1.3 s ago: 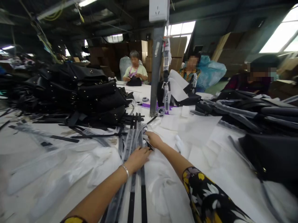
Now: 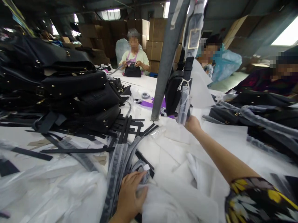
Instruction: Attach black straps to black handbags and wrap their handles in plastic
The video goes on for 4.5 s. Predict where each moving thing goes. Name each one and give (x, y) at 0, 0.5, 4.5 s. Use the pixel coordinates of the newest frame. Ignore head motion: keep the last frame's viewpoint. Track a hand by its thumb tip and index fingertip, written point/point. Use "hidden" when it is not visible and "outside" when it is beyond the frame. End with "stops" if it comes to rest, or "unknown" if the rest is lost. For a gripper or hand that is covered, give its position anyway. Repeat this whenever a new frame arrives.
coiled strap in plastic: (141, 171) (149, 192) hidden
bunch of coiled straps in plastic: (182, 151) outside hidden
left hand: (126, 192)/(127, 177) (128, 193)/(118, 165) unknown
right hand: (161, 122)/(165, 121) outside unknown

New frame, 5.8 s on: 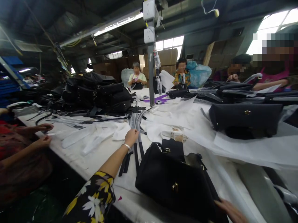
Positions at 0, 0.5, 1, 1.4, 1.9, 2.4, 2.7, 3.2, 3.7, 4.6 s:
black strap in clear plastic sleeve: (134, 127) (135, 127) (131, 131) (128, 183) (135, 185) (141, 199) (150, 208) (135, 212) (134, 207) (155, 203)
left hand: (121, 136)/(119, 134) (124, 134)/(122, 132) (101, 126)/(106, 123) (91, 172)/(95, 165) (102, 177)/(106, 169) (116, 194)/(119, 183) (125, 200)/(127, 188) (102, 196)/(113, 210) (101, 195)/(111, 205) outside

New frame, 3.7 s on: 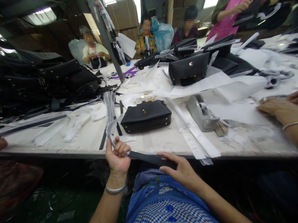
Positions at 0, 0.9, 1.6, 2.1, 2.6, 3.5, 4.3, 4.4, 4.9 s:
black handbag with gold buckle: (146, 116) (146, 116) (144, 118) (148, 144) (154, 144) (158, 142) (161, 142) stops
black strap in clear plastic sleeve: (113, 138) (120, 125) (113, 111) (146, 135) (139, 139) (138, 140) (141, 133) (140, 139) (135, 137)
left hand: (89, 143)/(96, 142) (132, 137)/(132, 131) (101, 110)/(102, 118) (137, 136)/(138, 132) (143, 138)/(138, 140) (144, 140)/(140, 142) (142, 123)/(137, 128) (147, 124)/(141, 125) (154, 115)/(147, 120)
right hand: (144, 171)/(140, 158) (137, 138)/(143, 146) (128, 116)/(128, 113) (144, 166)/(141, 163) (157, 131)/(155, 133) (159, 133)/(156, 134) (157, 124)/(151, 114) (154, 126)/(150, 116) (152, 124)/(151, 118)

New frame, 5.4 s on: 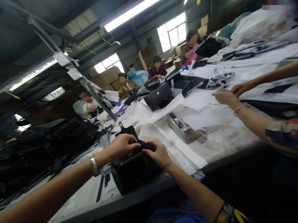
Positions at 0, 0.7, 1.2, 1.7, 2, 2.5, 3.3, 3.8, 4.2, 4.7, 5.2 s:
black handbag with gold buckle: (135, 168) (140, 169) (142, 170) (140, 170) (140, 170) (141, 169) (136, 169) (139, 169) (144, 169) (142, 171) (142, 171)
black strap in clear plastic sleeve: (108, 166) (116, 163) (117, 167) (112, 174) (122, 164) (127, 161) (137, 156) (135, 155) (138, 155) (137, 157) (138, 158)
left hand: (123, 149)/(119, 150) (126, 148)/(122, 151) (129, 150)/(125, 154) (126, 153)/(120, 157) (126, 153)/(127, 151) (131, 159)/(130, 153) (126, 160)/(126, 154) (127, 156)/(122, 153) (129, 159)/(127, 155) (126, 163)/(127, 158) (127, 163)/(128, 159)
right hand: (126, 153)/(127, 147) (126, 154)/(127, 147) (125, 153)/(126, 148) (127, 155)/(127, 148) (128, 153)/(130, 150) (130, 153)/(130, 153) (158, 149)/(156, 149) (131, 154)/(131, 155) (131, 156)/(130, 158) (130, 159)/(129, 162) (131, 163)/(130, 162)

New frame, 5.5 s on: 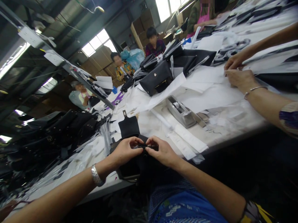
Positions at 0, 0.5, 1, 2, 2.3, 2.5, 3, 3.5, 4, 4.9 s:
black handbag with gold buckle: (140, 161) (138, 162) (136, 162) (134, 159) (131, 154) (120, 155) (81, 174) (81, 174) (81, 174) (126, 133)
black strap in clear plastic sleeve: (136, 146) (137, 148) (136, 149) (136, 150) (132, 145) (120, 146) (105, 135) (60, 116) (103, 113) (124, 114)
left hand: (124, 153)/(125, 147) (125, 154)/(126, 148) (124, 153)/(127, 150) (125, 154)/(129, 149) (122, 151)/(122, 132) (98, 146)/(105, 140) (83, 159)/(87, 149) (23, 143)/(37, 131) (52, 130)/(55, 124) (110, 131)/(109, 134)
right hand: (129, 152)/(128, 148) (130, 153)/(129, 150) (130, 153)/(128, 150) (131, 153)/(131, 149) (130, 152)/(129, 150) (129, 147)/(127, 145) (99, 142)/(111, 142) (11, 118)/(46, 113) (92, 120)/(109, 120) (108, 109)/(114, 114)

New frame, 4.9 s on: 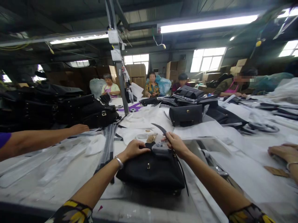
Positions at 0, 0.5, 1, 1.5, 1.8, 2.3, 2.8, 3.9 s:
black handbag with gold buckle: (151, 168) (165, 219) (171, 218) outside outside outside outside outside
black strap in clear plastic sleeve: (162, 147) outside outside outside outside outside outside outside
left hand: (133, 154)/(127, 156) outside outside/(128, 211) outside/(135, 201) outside/(132, 209) outside/(134, 214) (96, 211)/(101, 185) outside/(149, 197)
right hand: (148, 134)/(147, 139) (169, 192)/(167, 202) outside (171, 222)/(168, 218) outside outside/(133, 220) (169, 221)/(163, 221) (222, 95)/(199, 106)

